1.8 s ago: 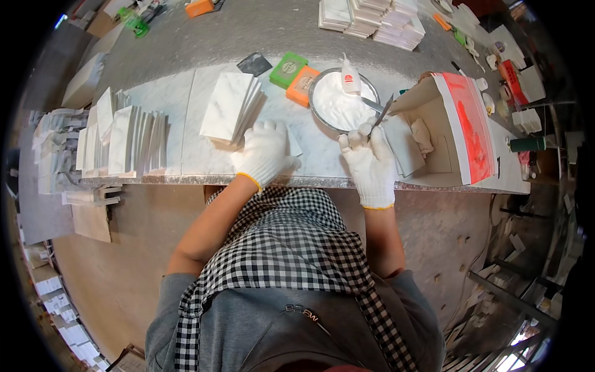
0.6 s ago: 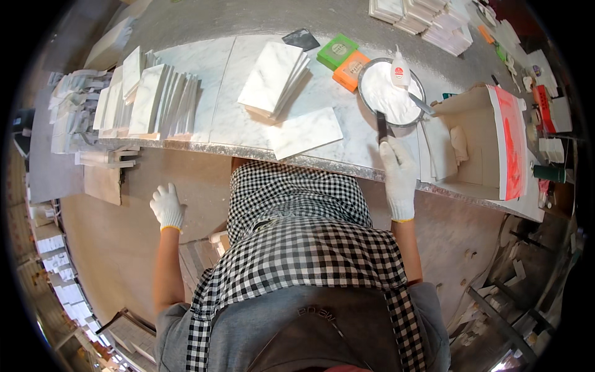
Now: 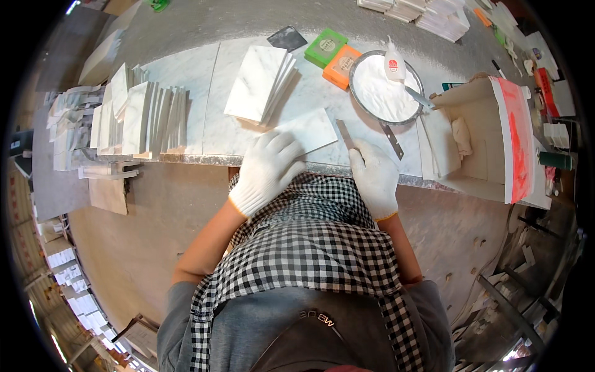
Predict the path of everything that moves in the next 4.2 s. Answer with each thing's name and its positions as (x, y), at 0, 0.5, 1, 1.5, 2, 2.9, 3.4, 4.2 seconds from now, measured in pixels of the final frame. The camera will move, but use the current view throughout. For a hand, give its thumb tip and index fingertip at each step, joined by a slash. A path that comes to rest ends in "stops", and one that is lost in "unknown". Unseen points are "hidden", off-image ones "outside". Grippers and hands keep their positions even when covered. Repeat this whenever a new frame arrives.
left hand: (302, 170)/(299, 148) (328, 151)/(338, 116) (329, 151)/(338, 120) (329, 152)/(338, 119) (331, 151)/(336, 121) (331, 148)/(336, 118) (333, 149)/(336, 119) (322, 152)/(317, 110)
right hand: (355, 151)/(356, 141) (353, 149)/(352, 142) (349, 146)/(348, 142) (349, 146)/(348, 144) (348, 144)/(349, 147) (347, 144)/(348, 146) (345, 146)/(347, 148) (363, 154)/(369, 135)

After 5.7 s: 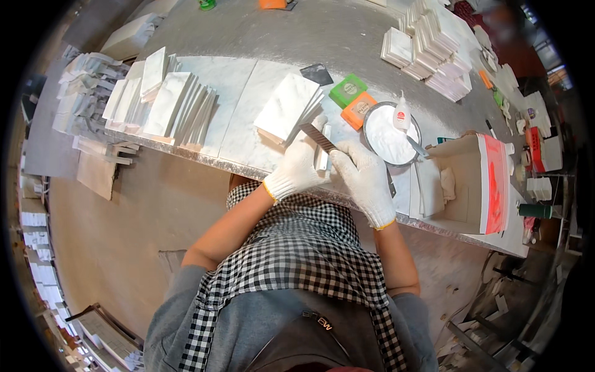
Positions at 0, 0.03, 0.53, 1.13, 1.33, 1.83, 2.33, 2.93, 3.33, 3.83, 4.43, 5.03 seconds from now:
white marble tile: (323, 149) (323, 149) (332, 152) stops
flat metal blade: (321, 139) (321, 140) (329, 148) (328, 153) (331, 155) (332, 162) (331, 157) (343, 139) (337, 122) (331, 151) (339, 157) (338, 158)
left hand: (334, 171)/(323, 121) (335, 170)/(323, 120) (334, 163)/(334, 138) (335, 158)/(335, 141) (340, 161)/(333, 143) (341, 163)/(333, 141) (340, 157)/(331, 145) (335, 165)/(331, 138) (338, 166)/(335, 136) (338, 166)/(335, 139) (336, 165)/(335, 131) (340, 165)/(337, 134)
right hand: (336, 156)/(333, 154) (336, 156)/(332, 154) (345, 165)/(342, 166) (346, 166)/(343, 169) (348, 170)/(345, 174) (348, 176)/(344, 183) (346, 173)/(341, 179) (355, 156)/(350, 161) (351, 136)/(348, 142) (348, 164)/(345, 170) (351, 175)/(345, 185) (348, 177)/(341, 186)

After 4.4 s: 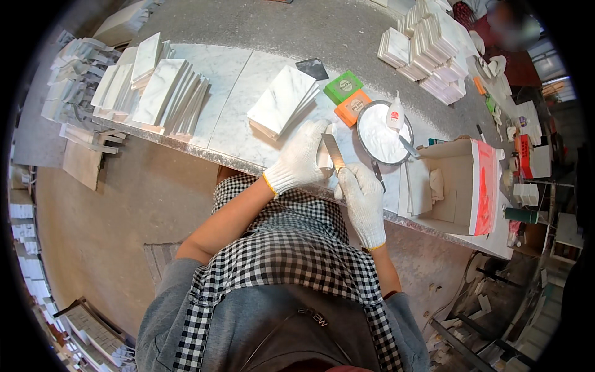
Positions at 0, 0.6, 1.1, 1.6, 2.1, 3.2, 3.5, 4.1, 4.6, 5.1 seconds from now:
white marble tile: (325, 150) (327, 150) (328, 148) (312, 151) (309, 163) (303, 171) (300, 169) (316, 154) (309, 156) (296, 170)
flat metal blade: (334, 153) (333, 152) (350, 147) (355, 145) (359, 149) (354, 162) (355, 168) stops
green sanding block: (343, 87) (343, 87) (343, 87) (343, 87) (343, 87) (343, 87) (343, 87) (343, 87) (342, 81) (310, 145)
left hand: (328, 160)/(329, 126) (333, 160)/(331, 128) (333, 158)/(332, 126) (310, 143)/(329, 119) (276, 114)/(335, 143) (317, 146)/(327, 155) (323, 169)/(316, 158) (324, 154)/(312, 154) (306, 167)/(295, 163) (295, 175)/(287, 171)
right hand: (345, 171)/(338, 181) (342, 172)/(333, 181) (355, 168)/(345, 178) (357, 164)/(349, 161) (360, 166)/(353, 164) (360, 173)/(360, 170) (367, 179)/(373, 173) (356, 108)/(360, 97) (333, 93)/(345, 62) (295, 163)/(309, 125)

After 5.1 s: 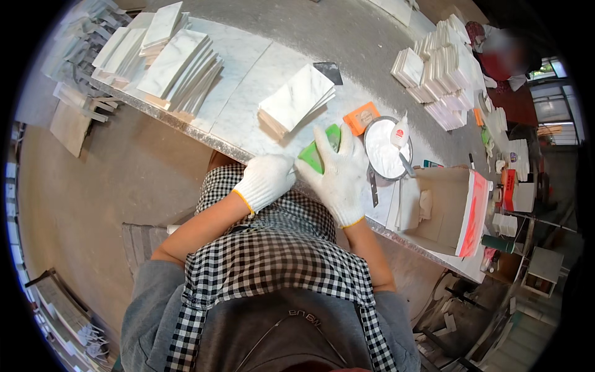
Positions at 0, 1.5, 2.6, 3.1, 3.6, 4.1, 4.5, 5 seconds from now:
white marble tile: (296, 169) (319, 151) (309, 160) (307, 158) (308, 147) (284, 169) (302, 154) (296, 164)
green sanding block: (321, 149) (358, 146) (341, 155) (341, 154) (347, 144) (314, 160) (367, 134) (335, 137)
left hand: (294, 174)/(286, 169) (313, 165)/(303, 158) (306, 172)/(296, 164) (305, 169)/(293, 162) (303, 161)/(294, 155) (287, 173)/(280, 167) stops
right hand: (300, 164)/(320, 127) (373, 137)/(359, 124) (342, 143)/(343, 132) (340, 143)/(345, 130) (332, 146)/(358, 124) (289, 177)/(319, 142) (338, 136)/(373, 118) (313, 146)/(337, 118)

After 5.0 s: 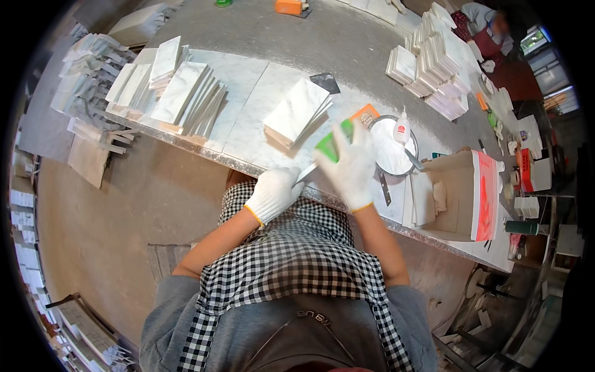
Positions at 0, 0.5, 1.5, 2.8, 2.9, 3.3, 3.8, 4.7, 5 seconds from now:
white marble tile: (306, 173) (307, 166) (300, 175) (265, 156) (263, 163) (247, 149) (179, 87) stops
green sanding block: (335, 141) (360, 111) stops
left hand: (302, 184)/(292, 181) (296, 187)/(292, 182) (290, 197)/(290, 183) (253, 188)/(260, 171) (252, 193)/(260, 175) (228, 172)/(240, 159) (169, 89)/(175, 87) (154, 133)/(158, 126) (189, 124)/(156, 127)
right hand: (317, 153)/(336, 123) (344, 117)/(362, 100) (308, 157)/(322, 140) (305, 143)/(313, 117) (293, 141)/(298, 113) (297, 141)/(299, 119) (300, 173)/(298, 164) stops

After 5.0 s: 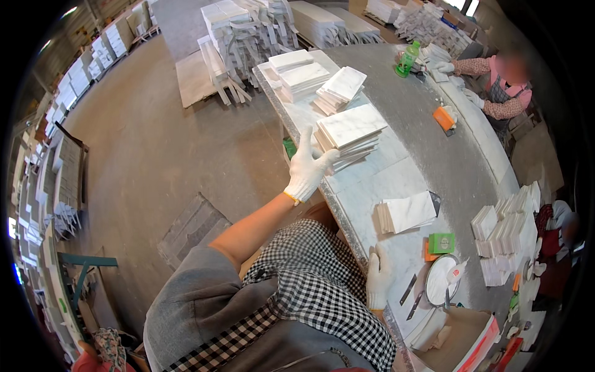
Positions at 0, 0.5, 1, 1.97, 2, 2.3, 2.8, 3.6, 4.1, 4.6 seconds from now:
white marble tile: (409, 211) (409, 211) (409, 211) (371, 253) (376, 246) (385, 246) (380, 245) (374, 258) (376, 260) (397, 272)
flat metal blade: (408, 289) (408, 289) (408, 289) (408, 289) (408, 289) (408, 289) (408, 289) (410, 286) (398, 300) (397, 307)
left hand: (336, 154)/(306, 127) (343, 152)/(308, 119) (346, 146)/(334, 113) (362, 250)/(411, 226) (365, 246)/(414, 218) (390, 233)/(391, 219) (392, 233)/(394, 230) (391, 245)/(394, 239) (396, 245)/(397, 245) (417, 257)/(417, 259)
right hand: (375, 257)/(378, 247) (374, 256)/(377, 247) (372, 255)/(375, 247) (389, 252)/(382, 253) (391, 252)/(384, 254) (400, 251)/(391, 253) (389, 255)/(386, 251) (401, 294)/(408, 289) (389, 309)/(396, 303) (395, 312)/(397, 312)

